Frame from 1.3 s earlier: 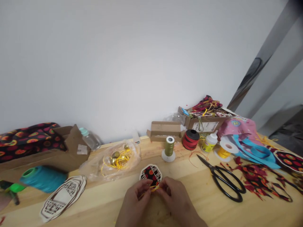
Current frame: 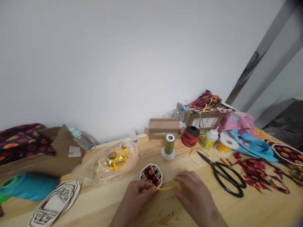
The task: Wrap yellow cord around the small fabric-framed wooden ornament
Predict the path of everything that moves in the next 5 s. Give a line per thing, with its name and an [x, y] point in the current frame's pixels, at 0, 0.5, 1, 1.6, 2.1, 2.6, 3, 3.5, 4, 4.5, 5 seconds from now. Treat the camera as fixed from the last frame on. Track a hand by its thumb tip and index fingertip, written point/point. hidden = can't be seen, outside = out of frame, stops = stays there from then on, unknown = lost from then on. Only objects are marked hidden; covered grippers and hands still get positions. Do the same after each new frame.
octagonal wooden ornament with fabric center: [151, 175] [150, 176] [150, 175] [150, 174] [151, 175] [152, 174] [151, 175] [151, 175] [149, 177] [150, 181] [150, 184]
length of yellow cord: [161, 189] [154, 189] [156, 186] [157, 183] [157, 184] [158, 183] [157, 185] [155, 188] [156, 189] [156, 190] [157, 192]
left hand: [156, 188]/[158, 191] [156, 188]/[160, 191] [156, 185]/[159, 189] [155, 184]/[158, 183] [156, 184]/[158, 187] [156, 184]/[157, 182] [156, 187]/[159, 183] [156, 186]/[160, 182] [155, 187]/[159, 187] [157, 193]/[159, 189] [159, 194]/[160, 189]
right hand: [176, 191]/[173, 183] [157, 188]/[154, 189] [160, 183]/[156, 188] [159, 178]/[158, 181] [160, 180]/[158, 184] [160, 177]/[159, 180] [158, 180]/[156, 183] [158, 181]/[155, 182] [158, 181]/[155, 183] [157, 183]/[155, 183] [157, 186]/[156, 185]

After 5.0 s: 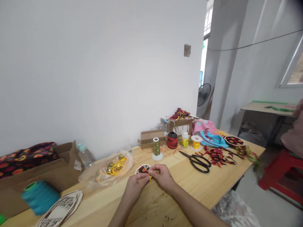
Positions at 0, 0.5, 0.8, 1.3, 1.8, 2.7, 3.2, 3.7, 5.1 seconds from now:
left hand: [150, 176]/[152, 176] [149, 175]/[150, 177] [148, 176]/[148, 181] [151, 173]/[151, 177] [148, 177]/[150, 180] [147, 177]/[151, 182] [147, 179]/[150, 183] [146, 174]/[147, 184] [147, 175]/[146, 171]
right hand: [149, 171]/[148, 172] [147, 168]/[147, 170] [147, 172]/[146, 174] [149, 168]/[147, 170] [150, 170]/[149, 172] [152, 171]/[148, 176] [150, 178]/[146, 179] [148, 177]/[145, 179] [149, 175]/[146, 179]

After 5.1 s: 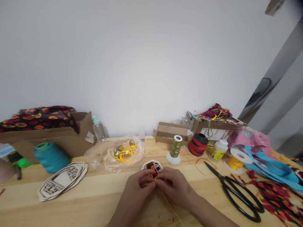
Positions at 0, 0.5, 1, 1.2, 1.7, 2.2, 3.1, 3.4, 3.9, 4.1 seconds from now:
left hand: [157, 181]/[156, 173] [157, 184]/[155, 178] [156, 182]/[155, 178] [156, 183]/[157, 179] [157, 186]/[160, 187] [157, 181]/[158, 193] [160, 179]/[162, 183] [159, 180]/[161, 185] [157, 179]/[158, 184] [157, 183]/[159, 183]
right hand: [160, 180]/[155, 183] [171, 181]/[169, 183] [194, 167]/[192, 182] [161, 193]/[164, 182] [158, 189]/[156, 192] [162, 189]/[161, 186] [169, 181]/[160, 181] [171, 177]/[162, 177] [171, 183]/[165, 185] [170, 182]/[165, 185]

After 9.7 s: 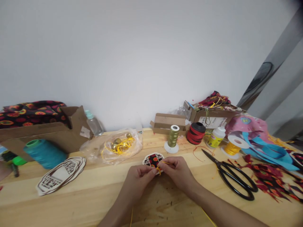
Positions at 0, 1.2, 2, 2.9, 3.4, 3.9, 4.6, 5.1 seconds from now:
length of yellow cord: [159, 169] [157, 169] [158, 170] [152, 171] [154, 168] [156, 173] [156, 170] [159, 172]
left hand: [158, 169]/[161, 172] [157, 169]/[161, 171] [159, 172]/[160, 174] [154, 171]/[155, 171] [152, 166]/[154, 170] [155, 173]/[157, 175] [155, 169]/[156, 175] [158, 171]/[159, 178]
right hand: [159, 164]/[158, 171] [160, 165]/[159, 173] [162, 163]/[158, 169] [154, 171]/[151, 177] [154, 170]/[154, 175] [159, 172]/[157, 178] [158, 172]/[157, 175] [162, 171]/[160, 178]

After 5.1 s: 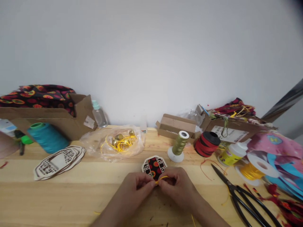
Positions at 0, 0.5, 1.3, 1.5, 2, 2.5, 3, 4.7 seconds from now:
octagonal wooden ornament with fabric center: [154, 168] [154, 173] [155, 173] [155, 174] [154, 171] [152, 170] [152, 170] [152, 174]
length of yellow cord: [158, 182] [160, 186] [162, 183] [161, 184] [155, 183] [155, 178] [154, 179] [158, 188]
left hand: [157, 181]/[157, 189] [158, 187]/[160, 193] [160, 184]/[162, 194] [159, 184]/[162, 190] [157, 184]/[160, 190] [159, 179]/[155, 192] [157, 180]/[160, 187] [154, 184]/[156, 179]
right hand: [162, 182]/[159, 189] [161, 174]/[160, 179] [164, 171]/[163, 177] [164, 170]/[171, 183] [157, 186]/[148, 179] [159, 183]/[154, 183] [161, 181]/[157, 184] unknown

